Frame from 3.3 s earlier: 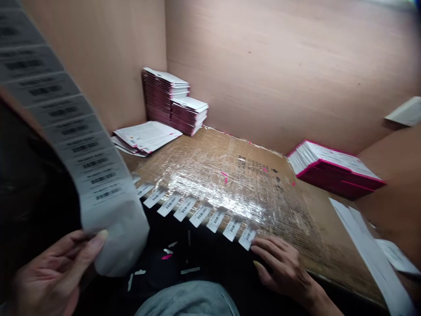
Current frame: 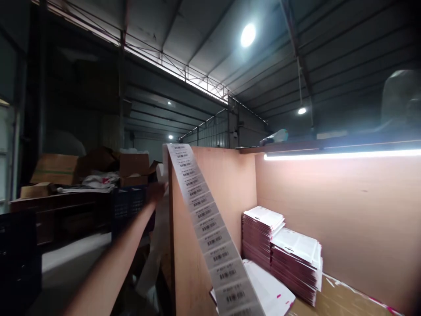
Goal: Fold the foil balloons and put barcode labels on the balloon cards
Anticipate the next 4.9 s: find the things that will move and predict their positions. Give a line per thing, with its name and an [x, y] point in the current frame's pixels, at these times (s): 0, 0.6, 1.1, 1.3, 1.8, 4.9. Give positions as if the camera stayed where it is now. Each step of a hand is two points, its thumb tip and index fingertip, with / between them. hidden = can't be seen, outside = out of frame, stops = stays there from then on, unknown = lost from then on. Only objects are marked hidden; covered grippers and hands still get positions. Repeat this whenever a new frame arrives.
long barcode label strip: hidden hidden [174, 298] outside outside outside

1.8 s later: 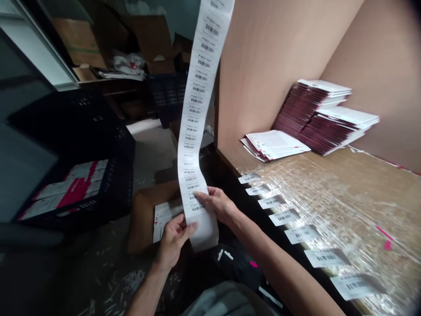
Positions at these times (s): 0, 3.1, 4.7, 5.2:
long barcode label strip: [195, 118] [248, 128] hidden hidden
left hand: [197, 224]/[198, 213] [238, 233]/[230, 226] unknown
right hand: [196, 191]/[196, 194] outside unknown

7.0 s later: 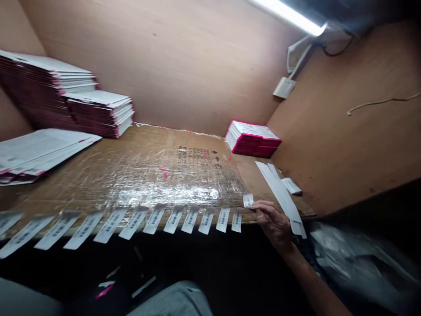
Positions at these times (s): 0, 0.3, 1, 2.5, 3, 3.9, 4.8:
white barcode label: [248, 201] [248, 215] hidden [250, 221] stops
white barcode label: hidden hidden hidden [262, 203] [262, 216] hidden [265, 222]
right hand: [254, 212]/[250, 208] [255, 226]/[249, 224] outside/[36, 264] [274, 211]/[268, 208] [270, 227]/[262, 221] outside [273, 202]/[267, 199]

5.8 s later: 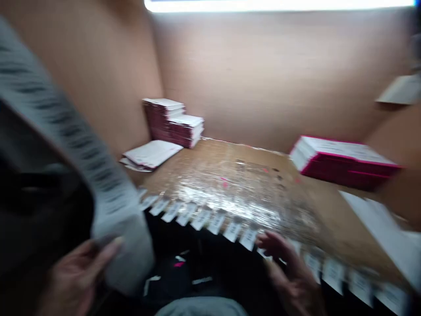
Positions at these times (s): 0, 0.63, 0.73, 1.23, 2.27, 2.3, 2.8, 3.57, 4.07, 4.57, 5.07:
long barcode label strip: hidden [34, 143] [27, 146] [4, 160] [25, 158] [29, 157] [17, 148] outside outside [16, 150] [9, 137]
white barcode label: hidden [54, 235] [49, 239] [64, 205] [58, 199] stops
white barcode label: hidden hidden hidden hidden hidden hidden [39, 233] [102, 174] [100, 197] hidden hidden
right hand: [269, 257]/[266, 238] [71, 242]/[66, 243] [62, 245]/[66, 250] [84, 189]/[89, 194] [59, 221]/[68, 212] [58, 223]/[66, 215] [44, 241]/[41, 240] [101, 179]/[104, 181] [109, 198]/[109, 202] [58, 190]/[55, 201] [53, 225]/[37, 219]

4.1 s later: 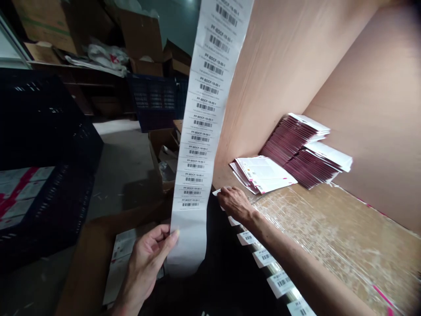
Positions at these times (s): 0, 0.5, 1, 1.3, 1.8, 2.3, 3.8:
long barcode label strip: [200, 139] [217, 141] [225, 131] [221, 130] [218, 134] [204, 133] [207, 125]
white barcode label: hidden hidden [210, 218] [208, 219] [206, 217] [236, 195] hidden
left hand: [180, 231]/[183, 228] [195, 234]/[196, 239] [207, 238]/[208, 228] [209, 240]/[210, 234] [208, 240]/[210, 233] [191, 229]/[191, 231] [193, 225]/[197, 218]
right hand: [224, 199]/[222, 202] [234, 200]/[215, 197] [215, 228]/[210, 216] [206, 233]/[207, 238] [207, 229]/[208, 235] [250, 190]/[242, 195] [213, 202]/[215, 186]

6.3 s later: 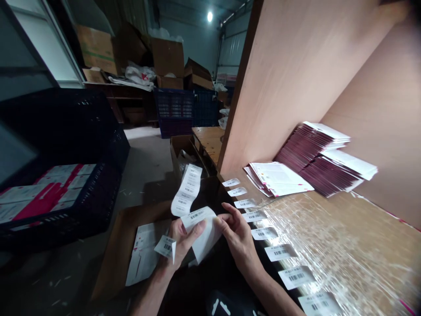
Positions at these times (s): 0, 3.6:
white barcode label: [166, 248] [367, 247]
left hand: [205, 222]/[205, 219] outside/[416, 300]

